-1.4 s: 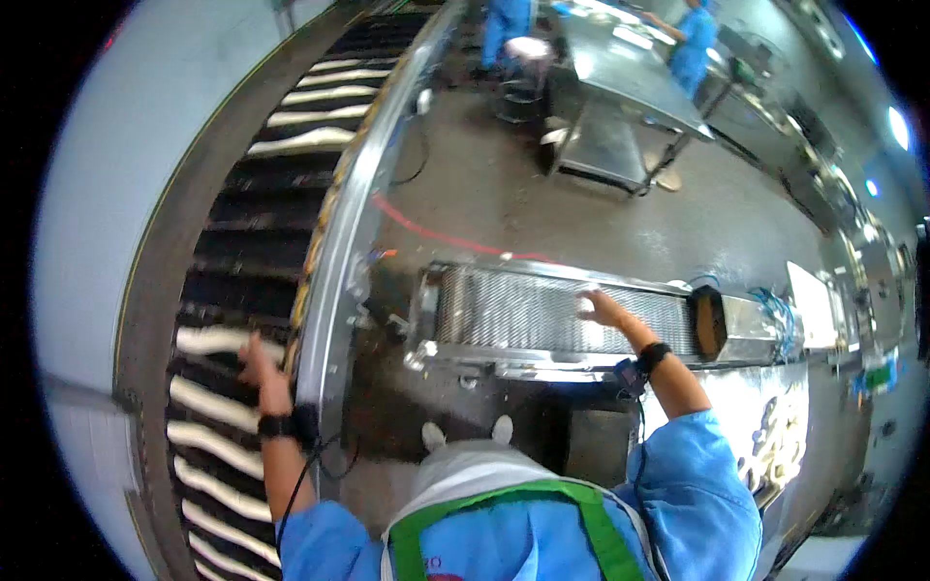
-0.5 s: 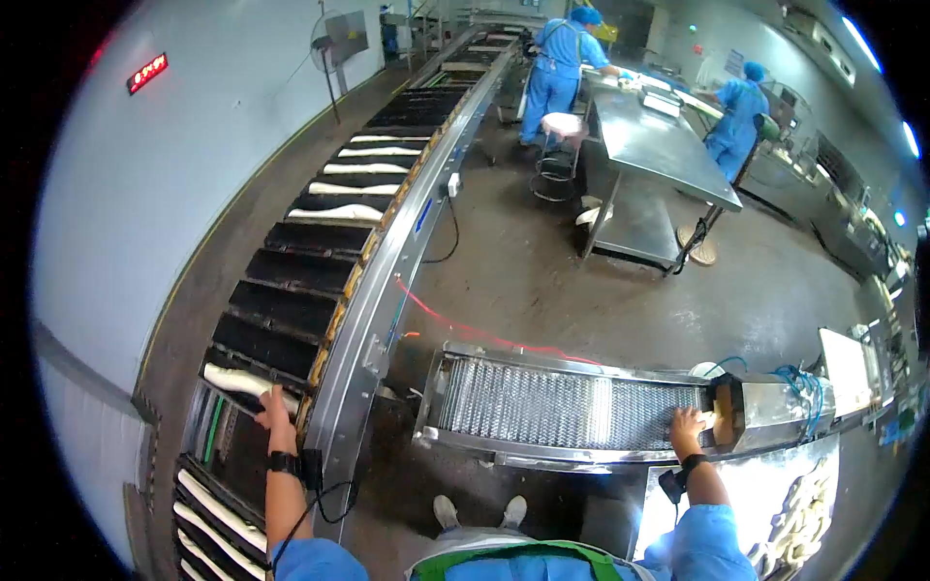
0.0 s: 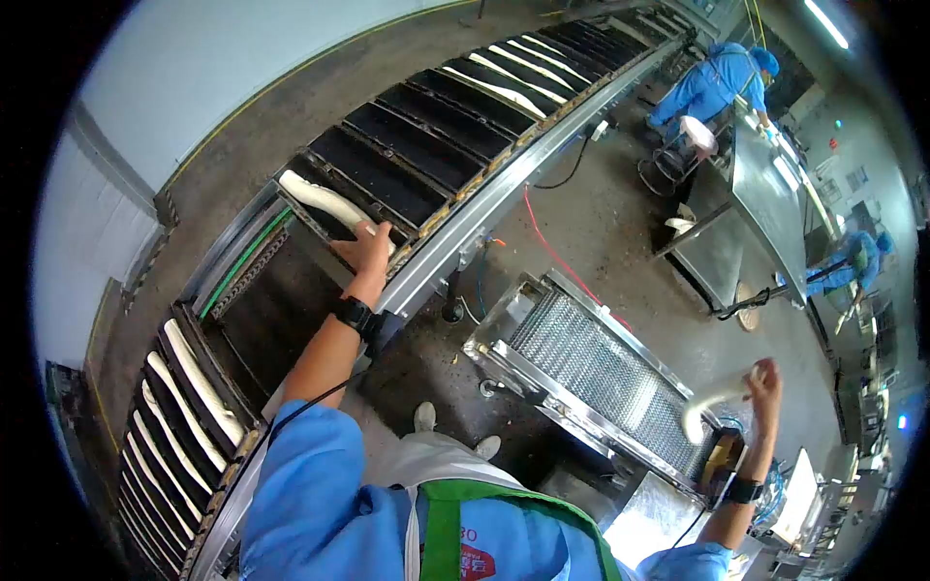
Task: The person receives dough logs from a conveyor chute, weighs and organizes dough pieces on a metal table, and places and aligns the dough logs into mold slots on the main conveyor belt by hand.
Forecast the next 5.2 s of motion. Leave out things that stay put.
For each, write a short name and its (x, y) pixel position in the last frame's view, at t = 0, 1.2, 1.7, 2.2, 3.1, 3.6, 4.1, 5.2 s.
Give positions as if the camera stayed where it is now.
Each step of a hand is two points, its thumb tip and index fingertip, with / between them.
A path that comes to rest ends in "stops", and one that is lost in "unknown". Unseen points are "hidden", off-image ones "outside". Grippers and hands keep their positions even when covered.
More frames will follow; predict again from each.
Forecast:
black slotted mold tray: (385, 167) (403, 141) (414, 139) (402, 139) (403, 141) (413, 134) (410, 138) (400, 135)
long pale dough log: (331, 203) (326, 188) (345, 180) (327, 178) (332, 170) (348, 184) (339, 174) (308, 194)
long pale dough log: (712, 399) (374, 159) (374, 159) (374, 159) (374, 159) (374, 159) (374, 159) (345, 127)
long pale dough log: hidden hidden hidden (733, 390) (416, 132) stops
left hand: (385, 223)/(360, 224) (331, 212)/(350, 201) (388, 203)/(377, 200) (386, 207)/(381, 212) (389, 210)/(381, 212) (390, 206)/(369, 203) (375, 220)/(362, 215) (407, 178)/(403, 156)
right hand: (749, 377)/(756, 364) (630, 453)/(640, 441) (674, 462)/(684, 449) (771, 383)/(778, 371) (629, 335)/(632, 324) (693, 460)/(698, 450) (695, 448)/(700, 443) (621, 184)/(618, 163)

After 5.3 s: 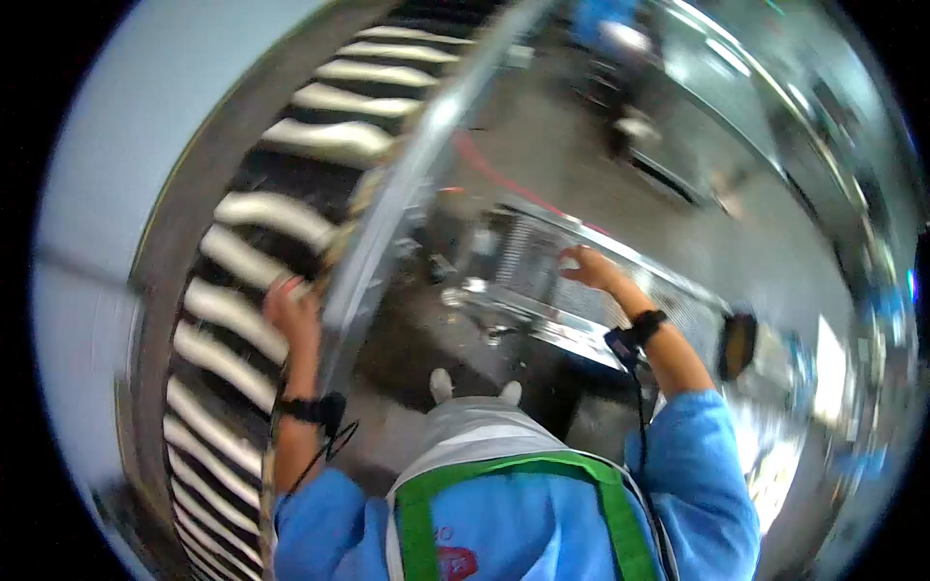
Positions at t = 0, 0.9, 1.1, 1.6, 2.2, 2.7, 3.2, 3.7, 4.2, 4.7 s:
long pale dough log: hidden hidden hidden hidden (468, 112) (284, 197) hidden hidden hidden hidden
short bent dough piece: (705, 513) (705, 513) (705, 513) (705, 513) (705, 513) (705, 513) (705, 513) (693, 469) (791, 497) hidden
long pale dough log: hidden hidden hidden hidden hidden hidden hidden (779, 404) (779, 404) (746, 364)
left hand: (307, 295)/(296, 280) (352, 245)/(330, 231) (339, 248)/(318, 232) (352, 252)/(332, 227) (353, 253)/(325, 229) (351, 260)/(330, 228) (491, 240)/(496, 207) (654, 376)/(667, 356) (682, 364)/(694, 343) (691, 329)/(705, 309)
right hand: (563, 273)/(560, 254) (723, 338)/(724, 335) (719, 337)/(720, 333) (716, 326)/(718, 316) (639, 81)/(632, 56) (506, 259)/(502, 240) (655, 451)/(668, 441) (728, 489)/(739, 494) (811, 512)/(809, 510) (713, 493)/(725, 485)

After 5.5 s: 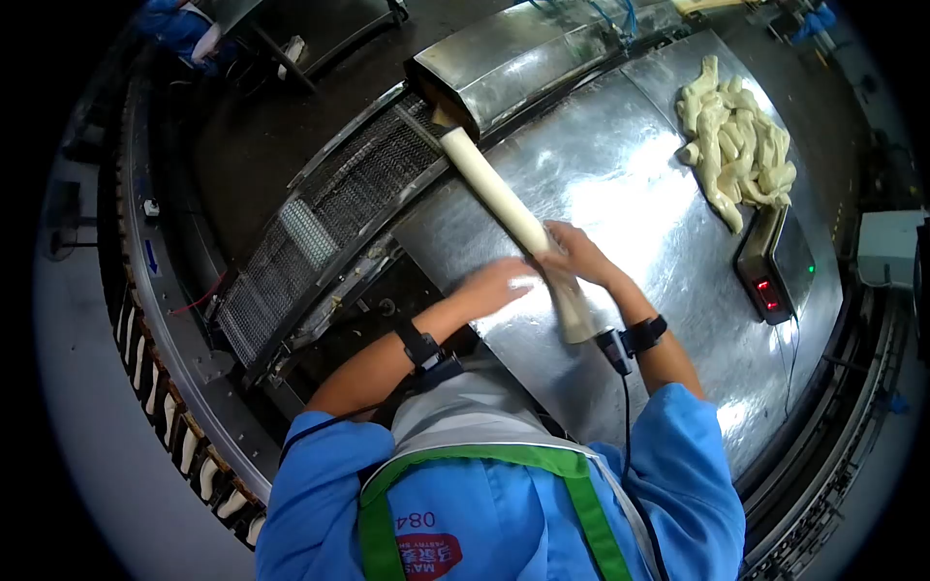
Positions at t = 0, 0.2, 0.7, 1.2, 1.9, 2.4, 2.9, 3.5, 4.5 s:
long pale dough log: (511, 215) (511, 212) (583, 241) (719, 276) (822, 243) (803, 254) (803, 252) (687, 263) (693, 271)
long pale dough log: hidden hidden (461, 136) (461, 136) (461, 136) (400, 142) (344, 171) (565, 257) (552, 210)
long pale dough log: hidden hidden hidden hidden hidden hidden hidden (465, 121) (400, 139)
left hand: (524, 289)/(527, 265) (471, 226)/(469, 198) (492, 209)/(491, 177) (703, 253)/(712, 233) (493, 168)/(498, 143) (371, 182)/(362, 151) (307, 233)/(300, 203) (570, 292)/(559, 273) (406, 164)/(396, 129)
right hand: (542, 254)/(549, 222) (557, 267)/(560, 235) (624, 281)/(629, 265) (693, 318)/(718, 266) (809, 261)/(834, 255) (813, 268)/(829, 267) (819, 254)/(830, 260) (661, 339)/(677, 309) (576, 246)/(591, 199)

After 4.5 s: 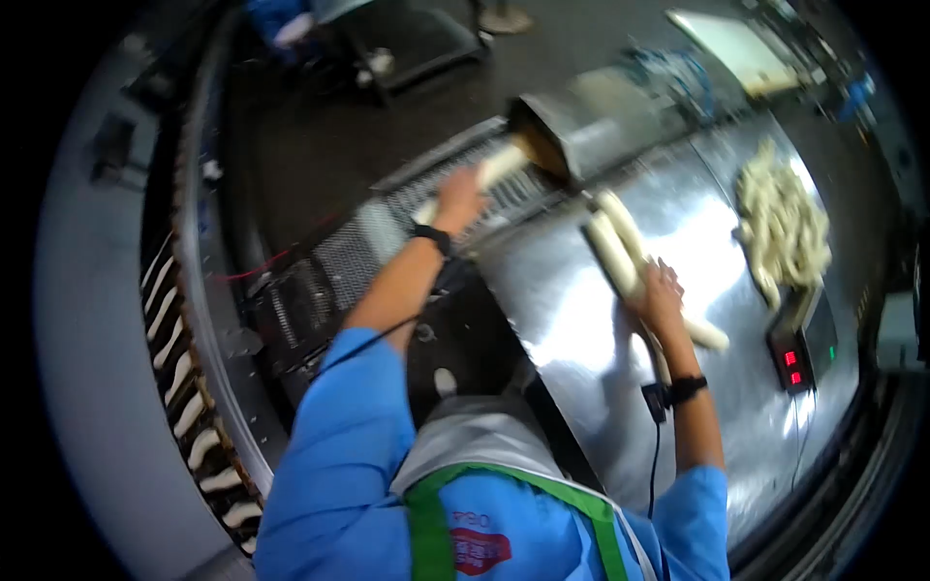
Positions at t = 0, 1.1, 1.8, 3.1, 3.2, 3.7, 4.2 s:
long pale dough log: (636, 247) (636, 247) (636, 247) (636, 247) (636, 247) (636, 247) (658, 265)
long pale dough log: (616, 261) (653, 308) stops
long pale dough log: (484, 174) (738, 305) (855, 315) (828, 310) (822, 309) (621, 297) (646, 304)
long pale dough log: hidden (562, 178) (562, 178) (599, 323) (621, 326) (608, 308) (599, 324)
left hand: (485, 199)/(481, 163) (761, 355)/(781, 308) (644, 235)/(651, 213) (605, 367)/(605, 354) (641, 371)/(635, 359) (615, 272)/(603, 271) (667, 303)/(670, 265)
right hand: (631, 297)/(650, 255) (667, 375)/(791, 350) (842, 336)/(868, 331) (808, 310)/(817, 311) (813, 309)/(812, 303) (685, 363)/(684, 331) (713, 337)/(721, 316)

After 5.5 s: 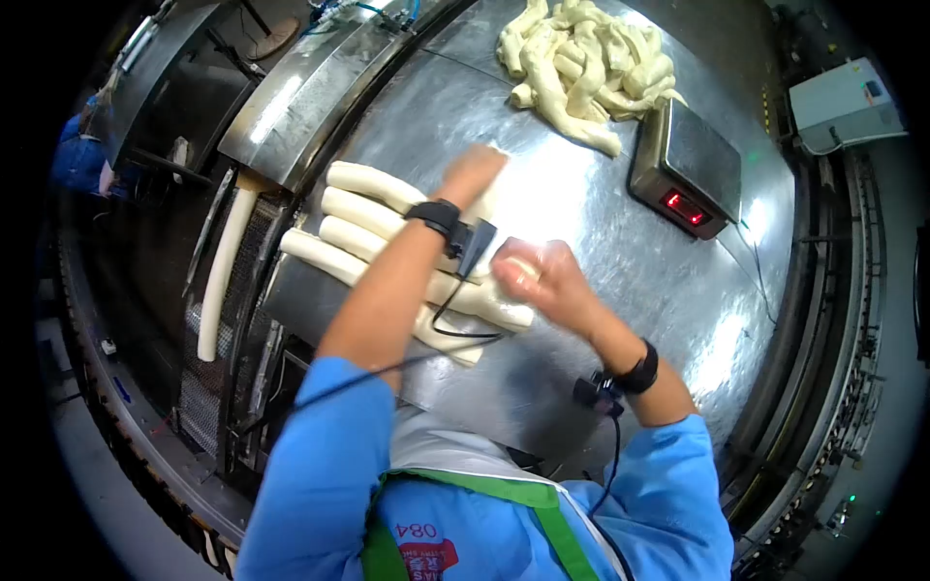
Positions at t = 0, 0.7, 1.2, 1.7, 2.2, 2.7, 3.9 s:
long pale dough log: (404, 195) (343, 153) (201, 378) (114, 491) (198, 525) (200, 530) (219, 550)
long pale dough log: (381, 250) (381, 250) (381, 250) hidden hidden hidden (261, 181)
long pale dough log: (353, 270) (353, 270) (353, 270) hidden hidden hidden (269, 186)
long pale dough log: (225, 269) (225, 269) (227, 309) (167, 496) (212, 528) (231, 540) (231, 566)
long pale dough log: hidden (288, 176) (288, 176) (288, 176) (288, 176) (288, 176) (147, 301)
left hand: (512, 166)/(508, 178) (105, 161)/(147, 156) (201, 355)/(190, 348) (154, 541)/(150, 527) (202, 533)/(207, 540) (225, 528)/(223, 532) (110, 314)/(120, 304)
right hand: (537, 229)/(536, 226) (438, 208)/(436, 161) (188, 364)/(209, 335) (116, 490)/(105, 461) (197, 515)/(195, 507) (200, 513)/(195, 513) (218, 254)/(232, 221)

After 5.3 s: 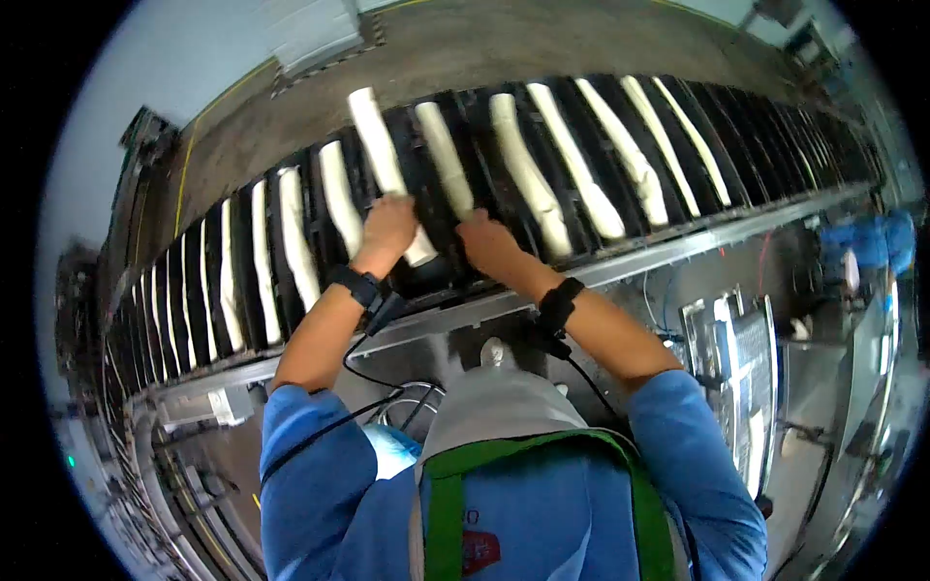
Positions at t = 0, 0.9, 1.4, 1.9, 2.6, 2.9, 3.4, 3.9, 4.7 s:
long pale dough log: hidden (690, 560) (708, 557) (832, 436) (759, 150) stops
long pale dough log: (756, 447) (789, 456) (843, 407) (780, 176) (739, 158) (737, 157) (744, 139) (739, 148) (739, 148)
long pale dough log: hidden (719, 485) (719, 485) (719, 485) (719, 485) (725, 479) (799, 415) (815, 160) (808, 169)
left hand: (411, 215)/(408, 204) (758, 401)/(776, 394) (835, 366)/(829, 369) (770, 175)/(775, 157) (729, 136)/(723, 121) (735, 138)/(728, 130) (768, 210)/(765, 201) (778, 240)/(776, 215) (773, 247)/(785, 211)
right hand: (471, 244)/(467, 239) (670, 568)/(675, 574) (701, 566)/(701, 559) (840, 443)/(837, 432) (804, 325)/(808, 307) (755, 410)/(764, 393) (860, 369)/(868, 358) (858, 216)/(857, 211) (768, 451)/(778, 444)

